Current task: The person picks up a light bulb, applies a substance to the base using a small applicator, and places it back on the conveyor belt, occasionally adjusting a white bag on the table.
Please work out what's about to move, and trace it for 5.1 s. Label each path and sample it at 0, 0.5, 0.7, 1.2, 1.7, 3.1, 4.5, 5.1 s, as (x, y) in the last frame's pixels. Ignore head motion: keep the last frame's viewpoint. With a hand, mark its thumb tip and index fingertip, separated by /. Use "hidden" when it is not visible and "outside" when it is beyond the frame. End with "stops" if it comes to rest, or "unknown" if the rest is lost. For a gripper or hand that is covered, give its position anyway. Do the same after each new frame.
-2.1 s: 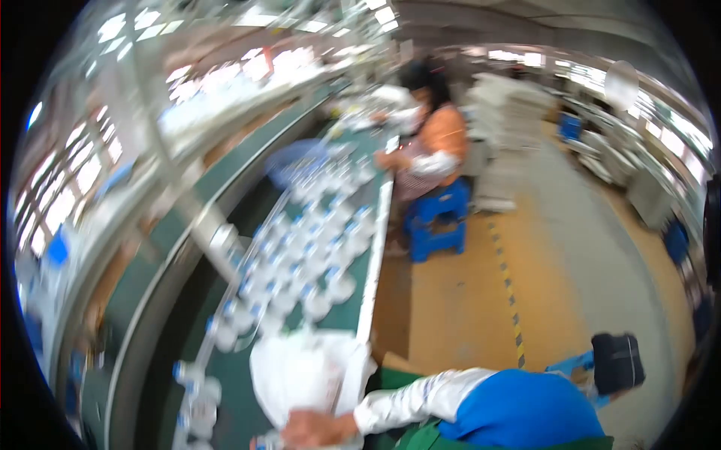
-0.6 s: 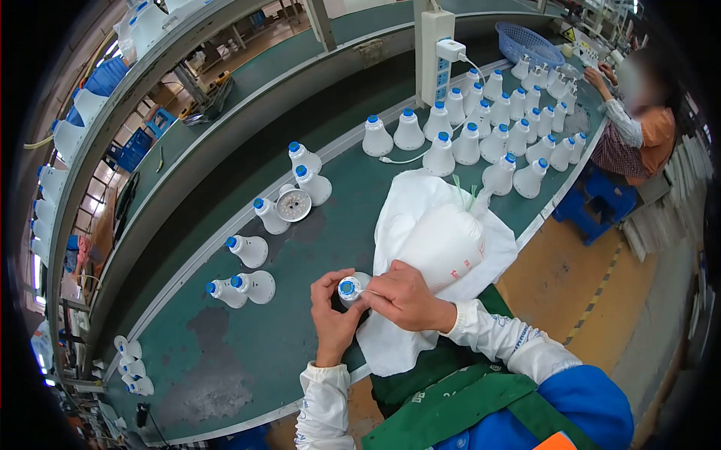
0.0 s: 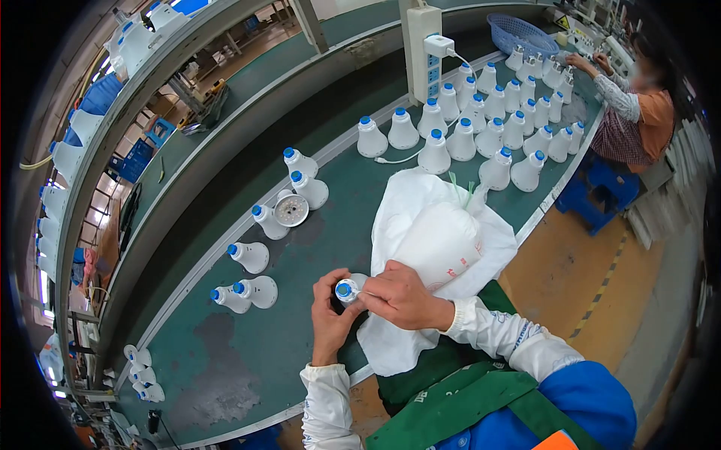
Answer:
white bulb with blue cap: (350, 289) (351, 288) (351, 289) (352, 288) (352, 291) (343, 278) (381, 174) (381, 174)
white bulb with blue cap: (310, 190) (310, 190) (310, 190) (310, 190) (310, 190) (310, 190) (354, 289) (356, 290)
left hand: (365, 303)/(345, 278) (364, 301)/(343, 276) (364, 303)/(346, 277) (365, 304)/(347, 277) (368, 307)/(346, 272) (345, 283)/(328, 259) (363, 298)/(344, 281) (364, 299)/(345, 281)

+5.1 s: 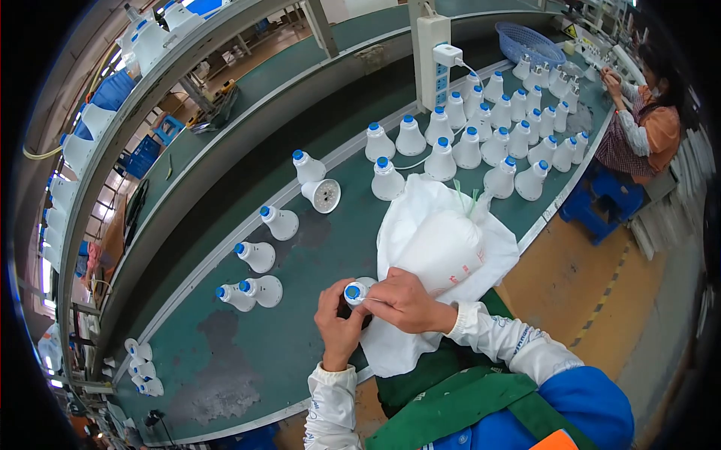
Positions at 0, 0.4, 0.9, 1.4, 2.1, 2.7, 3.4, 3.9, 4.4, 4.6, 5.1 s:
white bulb with blue cap: (360, 292) (358, 292) (358, 290) (358, 289) (358, 288) (359, 288) (357, 289) (358, 289) (356, 288) (356, 289) (341, 279)
left hand: (368, 301)/(350, 283) (368, 302)/(349, 281) (369, 304)/(351, 279) (370, 302)/(352, 277) (368, 305)/(350, 275) (371, 304)/(357, 276) (370, 305)/(353, 274) (369, 304)/(356, 275) (366, 304)/(355, 277) (366, 306)/(355, 279) (345, 286)/(329, 262)

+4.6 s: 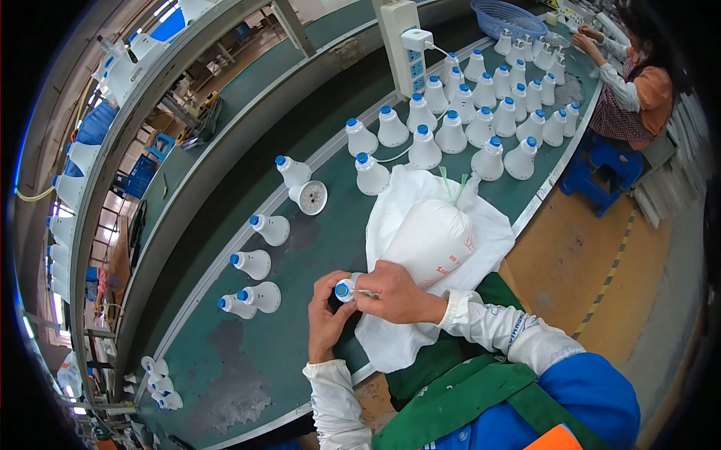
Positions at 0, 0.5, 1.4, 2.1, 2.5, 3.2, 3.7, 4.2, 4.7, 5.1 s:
white bulb with blue cap: (348, 288) (331, 280) (341, 174) stops
white bulb with blue cap: (310, 197) (310, 197) (314, 193) (343, 227) (348, 285) stops
left hand: (359, 304)/(346, 278) (336, 287)/(318, 265) (308, 179)/(296, 180) (348, 236)/(332, 214) (359, 294)/(337, 270) (356, 295)/(338, 278) (357, 295)/(338, 277) (358, 293)/(339, 274) (360, 299)/(341, 276) (361, 302)/(339, 274)
right hand: (357, 297)/(367, 297) (368, 305)/(366, 301) (378, 301)/(373, 303) (370, 303)/(373, 305) (365, 297)/(364, 294) (355, 304)/(371, 304) (355, 303)/(371, 303) stops

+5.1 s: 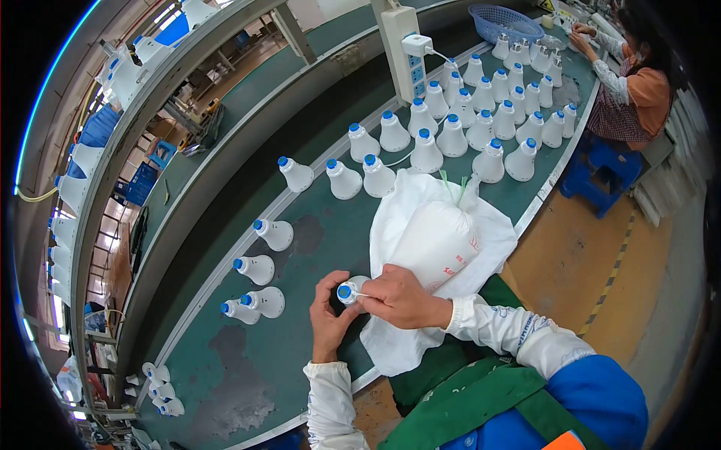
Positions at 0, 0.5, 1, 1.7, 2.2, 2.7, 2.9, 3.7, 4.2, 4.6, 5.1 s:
white bulb with blue cap: (351, 290) (352, 290) (352, 292) (351, 293) (351, 293) (322, 230) (331, 196) (337, 197) stops
white bulb with blue cap: (296, 175) (296, 175) (296, 175) (296, 175) (296, 175) (296, 175) (296, 175) (317, 236) (356, 293) stops
left hand: (366, 305)/(343, 277) (364, 305)/(347, 278) (364, 310)/(343, 276) (367, 307)/(349, 282) (366, 305)/(350, 283) (326, 237)/(308, 218) (332, 200)/(313, 188) (317, 237)/(302, 221) (367, 300)/(346, 285) (367, 300)/(346, 284) (369, 301)/(343, 280)
right hand: (362, 301)/(374, 303) (361, 300)/(375, 303) (362, 302)/(375, 304) (361, 302)/(375, 304) (360, 301)/(375, 304) (369, 304)/(382, 306) (375, 302)/(389, 304) (372, 305)/(377, 305) stops

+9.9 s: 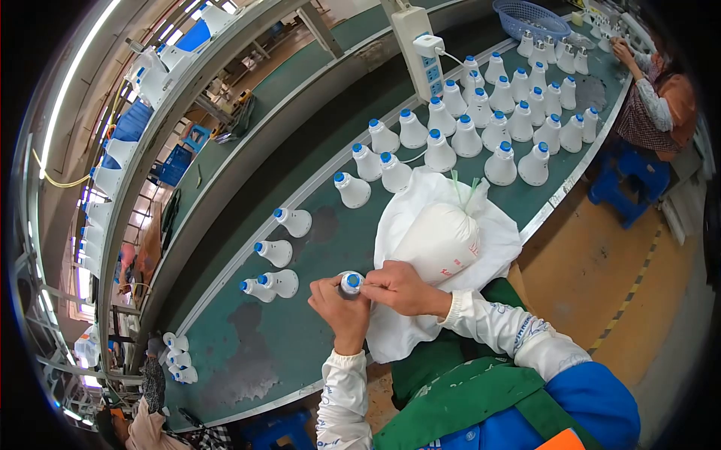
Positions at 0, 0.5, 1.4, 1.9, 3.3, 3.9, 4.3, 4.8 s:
white bulb with blue cap: (351, 282) (353, 282) (333, 262) (323, 191) stops
left hand: (361, 284)/(344, 282) (361, 282)/(346, 282) (340, 262)/(318, 254) (327, 204)/(306, 195) (372, 297)/(373, 299) (363, 298)/(365, 306) (365, 297)/(364, 303) (363, 297)/(360, 297)
right hand: (364, 291)/(371, 293) (366, 291)/(370, 292) (367, 291)/(375, 292) (374, 296)/(365, 285) (403, 296)/(382, 275) (393, 299)/(389, 284) (385, 297)/(389, 289) (378, 299)/(379, 289)

